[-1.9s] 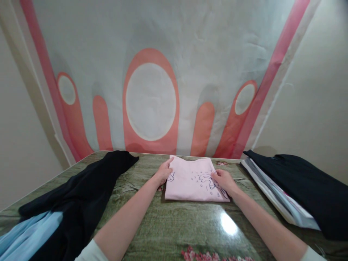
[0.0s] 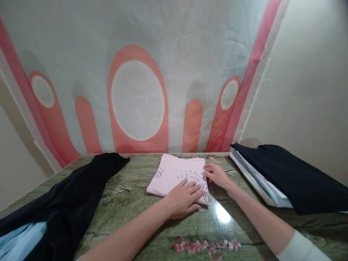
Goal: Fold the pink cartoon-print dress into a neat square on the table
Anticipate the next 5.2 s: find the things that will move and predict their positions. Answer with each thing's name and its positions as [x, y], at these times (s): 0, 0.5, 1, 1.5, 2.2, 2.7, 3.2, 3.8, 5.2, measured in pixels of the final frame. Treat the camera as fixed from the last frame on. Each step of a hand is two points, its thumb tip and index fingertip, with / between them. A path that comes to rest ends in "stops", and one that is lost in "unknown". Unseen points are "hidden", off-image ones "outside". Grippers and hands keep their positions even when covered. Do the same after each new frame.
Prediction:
pink cartoon-print dress: [180, 177] [180, 177] [180, 176] [185, 178] [185, 184] [184, 186] [184, 186] [182, 184] [186, 182]
left hand: [202, 209]/[207, 194] [206, 213]/[208, 193] [206, 213]/[209, 193] [176, 175]/[176, 168] [154, 177]/[152, 173] [153, 177]/[153, 175] [153, 179]/[154, 177] [153, 181]/[153, 177] [164, 175]/[161, 165]
right hand: [205, 173]/[204, 169] [204, 160]/[205, 158] [202, 160]/[200, 155] [201, 161]/[199, 160] [201, 164]/[204, 168] [193, 157]/[193, 158] [171, 158]/[169, 154] [170, 158]/[170, 156] [206, 162]/[208, 158]

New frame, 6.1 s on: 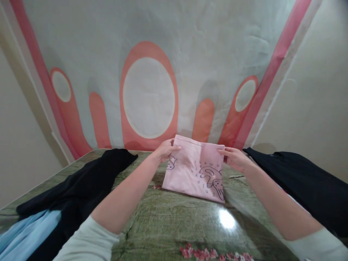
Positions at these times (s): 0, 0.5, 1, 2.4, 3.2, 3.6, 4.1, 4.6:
pink cartoon-print dress: [195, 170] [195, 219] [196, 204] [196, 207] [196, 206] [197, 206] [196, 200] [196, 200]
left hand: [184, 149]/[183, 142] [159, 243]/[177, 231] [178, 170]/[181, 168] [190, 181]/[191, 178] [190, 179]/[191, 179] [176, 164]/[176, 167] [186, 166]/[186, 168] [193, 176]/[194, 176]
right hand: [217, 151]/[214, 151] outside [190, 176]/[191, 176] [203, 166]/[203, 172] [201, 164]/[201, 169] [197, 169]/[196, 172] [186, 156]/[186, 162] [189, 165]/[191, 159]

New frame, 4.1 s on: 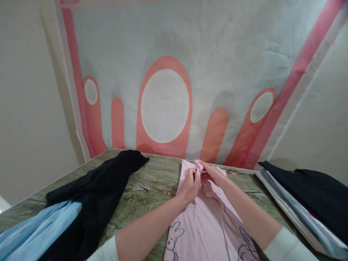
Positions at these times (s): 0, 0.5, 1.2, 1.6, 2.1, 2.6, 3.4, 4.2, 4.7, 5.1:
pink cartoon-print dress: [208, 210] [208, 210] [207, 209] [209, 208] [207, 209] [212, 217] [209, 215] [209, 216] [209, 215] [212, 215]
left hand: [199, 173]/[199, 175] [206, 184]/[207, 184] [192, 172]/[190, 163] [196, 172]/[192, 164] [190, 172]/[186, 161] [196, 192]/[189, 179] [195, 192]/[188, 178] [195, 192]/[187, 178] [192, 189]/[186, 181] [189, 178]/[189, 170]
right hand: [199, 162]/[198, 169] [201, 172]/[202, 166] [205, 174]/[205, 172] [209, 175]/[206, 169] [213, 177]/[207, 171] [211, 180]/[204, 176] [183, 165]/[184, 167] [185, 164]/[186, 166] [188, 166]/[187, 166] [191, 183]/[189, 175]

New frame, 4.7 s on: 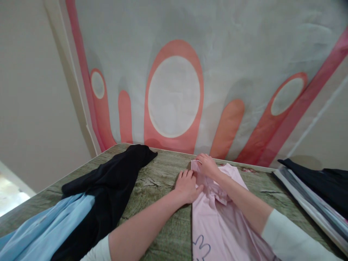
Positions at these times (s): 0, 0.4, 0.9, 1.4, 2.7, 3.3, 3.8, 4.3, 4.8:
pink cartoon-print dress: [222, 213] [225, 212] [226, 215] [228, 217] [228, 216] [229, 217] [226, 215] [227, 217] [225, 220]
left hand: [204, 186]/[196, 177] [199, 174]/[199, 166] [198, 171]/[198, 162] unknown
right hand: [198, 161]/[197, 161] [202, 179]/[199, 170] [211, 176]/[208, 177] [212, 203]/[212, 205] [220, 235]/[216, 238] outside outside [229, 192]/[225, 184] [231, 196]/[233, 196]

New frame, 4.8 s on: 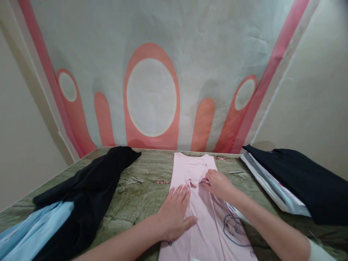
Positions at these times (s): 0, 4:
right hand: [204, 182]/[206, 182] [208, 154]/[208, 155]

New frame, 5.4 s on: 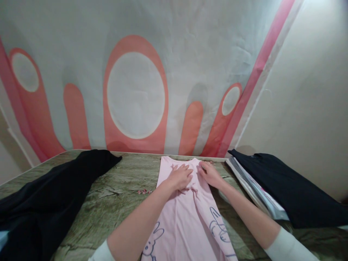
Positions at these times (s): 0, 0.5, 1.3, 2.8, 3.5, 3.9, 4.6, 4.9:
pink cartoon-print dress: [186, 204] [179, 204] [178, 201] [180, 202] [179, 210] stops
left hand: [191, 176]/[194, 171] [176, 169]/[175, 162] [167, 163]/[165, 160] [175, 167]/[174, 163] [189, 185]/[190, 182] [190, 193]/[190, 189] [191, 199]/[188, 200] [185, 192]/[186, 193]
right hand: [200, 170]/[198, 165] [198, 213]/[195, 208] [218, 212]/[214, 211] [216, 203]/[208, 197] [205, 194]/[197, 187] [200, 180]/[194, 174] [188, 176]/[185, 169] [189, 176]/[186, 169]

